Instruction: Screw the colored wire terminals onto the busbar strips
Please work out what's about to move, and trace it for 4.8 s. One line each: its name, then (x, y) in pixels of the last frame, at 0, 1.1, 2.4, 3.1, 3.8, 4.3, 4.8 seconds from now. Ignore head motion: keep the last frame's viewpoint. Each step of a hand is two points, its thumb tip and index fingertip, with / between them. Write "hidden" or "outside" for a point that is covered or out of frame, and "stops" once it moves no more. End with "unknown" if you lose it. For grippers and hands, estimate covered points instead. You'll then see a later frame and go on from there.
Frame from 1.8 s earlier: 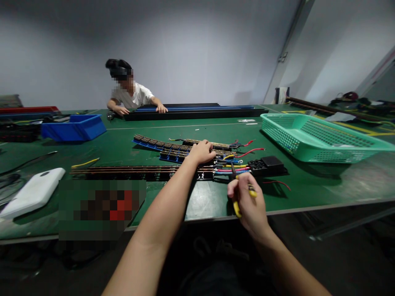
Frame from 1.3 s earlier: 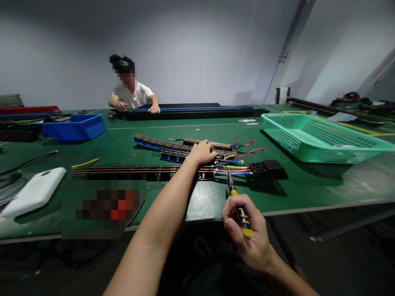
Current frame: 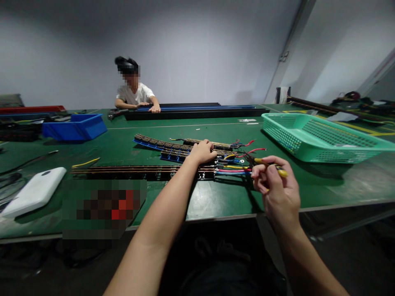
yellow and black pliers: (262, 167) (268, 133) (258, 168) (245, 192) (235, 184) (245, 188) (249, 200)
right hand: (266, 164)/(263, 161) (269, 121)/(273, 122) (254, 173)/(258, 163) (241, 210)/(251, 192) (220, 204)/(221, 192) (238, 187)/(237, 187) (241, 221)/(245, 206)

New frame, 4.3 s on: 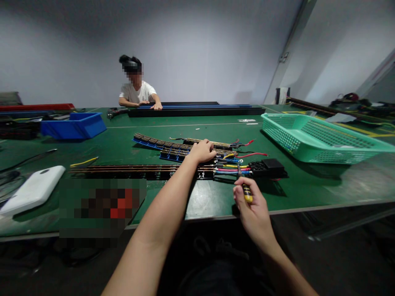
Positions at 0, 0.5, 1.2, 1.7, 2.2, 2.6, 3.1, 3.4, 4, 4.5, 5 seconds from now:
yellow and black pliers: (244, 187) (248, 199) (243, 167) (253, 168) (259, 157) (235, 168) (266, 121) (247, 133) (255, 141) (261, 175) (249, 186)
right hand: (237, 185)/(236, 186) (240, 219)/(244, 205) (240, 169)/(241, 162) (265, 169)/(265, 164) (264, 154)/(267, 147) (224, 175)/(225, 177) (264, 119)/(270, 107) (239, 132)/(242, 127) (259, 117)/(259, 131) (271, 205)/(279, 174) (242, 203)/(249, 183)

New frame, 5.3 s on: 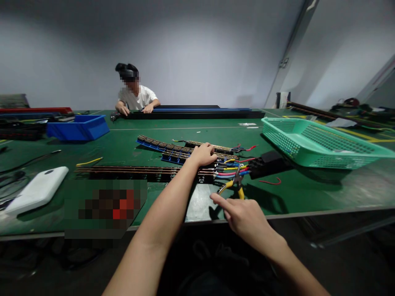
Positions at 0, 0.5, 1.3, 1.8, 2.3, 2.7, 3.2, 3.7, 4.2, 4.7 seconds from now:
yellow and black pliers: (235, 183) (238, 189) (240, 183) (238, 182) (249, 176) (260, 161) (236, 172) (262, 143) (251, 141) (235, 151)
right hand: (230, 206)/(211, 196) (223, 187)/(234, 193) (235, 184)/(231, 183) (233, 177)/(232, 181) (259, 165)/(256, 170) (267, 154)/(264, 151) (225, 178)/(226, 179) (275, 126)/(267, 130) (251, 129)/(251, 133) (226, 152)/(233, 152)

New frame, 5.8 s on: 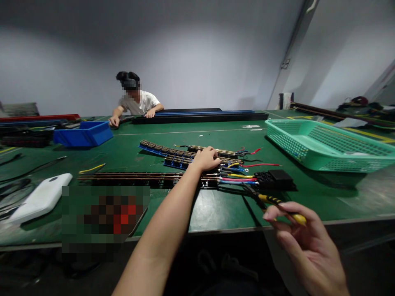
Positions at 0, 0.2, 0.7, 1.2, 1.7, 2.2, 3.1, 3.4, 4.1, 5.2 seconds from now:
yellow and black pliers: (268, 203) (251, 197) (246, 199) (254, 209) (242, 183) (239, 181) (245, 180) (256, 177) (251, 148) (254, 158)
right hand: (276, 228)/(279, 207) (246, 213)/(245, 202) (228, 213)/(238, 212) (249, 214)/(253, 218) (253, 178)/(247, 183) (240, 184)/(237, 192) (234, 184)/(236, 189) (267, 166)/(262, 173) (251, 135)/(248, 141) (262, 136)/(259, 147)

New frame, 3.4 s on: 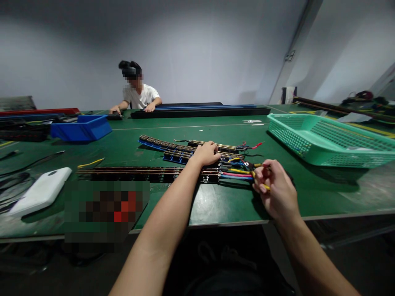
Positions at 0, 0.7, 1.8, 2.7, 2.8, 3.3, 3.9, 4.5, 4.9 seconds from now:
yellow and black pliers: (259, 172) (253, 142) (256, 153) (238, 152) (242, 149) (266, 160) (258, 198) (235, 187) (232, 191)
right hand: (271, 160)/(265, 168) (254, 128)/(250, 135) (266, 130)/(261, 141) (232, 156)/(231, 151) (236, 150)/(237, 145) (261, 166)/(269, 149) (247, 206)/(259, 186) (229, 208)/(218, 194) (218, 212)/(216, 195)

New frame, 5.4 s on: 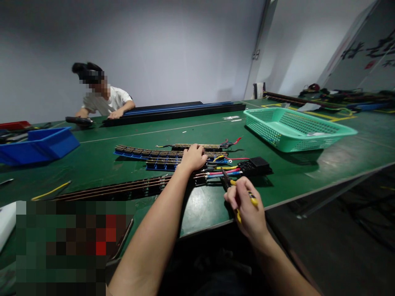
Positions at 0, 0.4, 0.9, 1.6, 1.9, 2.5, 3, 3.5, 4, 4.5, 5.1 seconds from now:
yellow and black pliers: (234, 189) (239, 200) (234, 174) (245, 173) (235, 161) (228, 164) (247, 161) (227, 168) (251, 156) (240, 134) (232, 145)
left hand: (205, 155)/(204, 153) (205, 154)/(204, 153) (205, 155)/(204, 153) (205, 154)/(204, 153) (204, 154)/(204, 153) (205, 155)/(204, 153) (205, 154)/(205, 153) (205, 155)/(204, 153) (297, 268)/(285, 267) (241, 257)/(238, 246) (256, 267)/(249, 248)
right hand: (237, 179)/(237, 196) (225, 206)/(230, 206) (240, 161)/(231, 165) (256, 168)/(243, 163) (243, 150)/(230, 153) (234, 159)/(227, 163) (254, 157)/(254, 149) (216, 175)/(220, 177) (259, 152)/(256, 147) (240, 129)/(238, 128) (229, 137)/(233, 144)

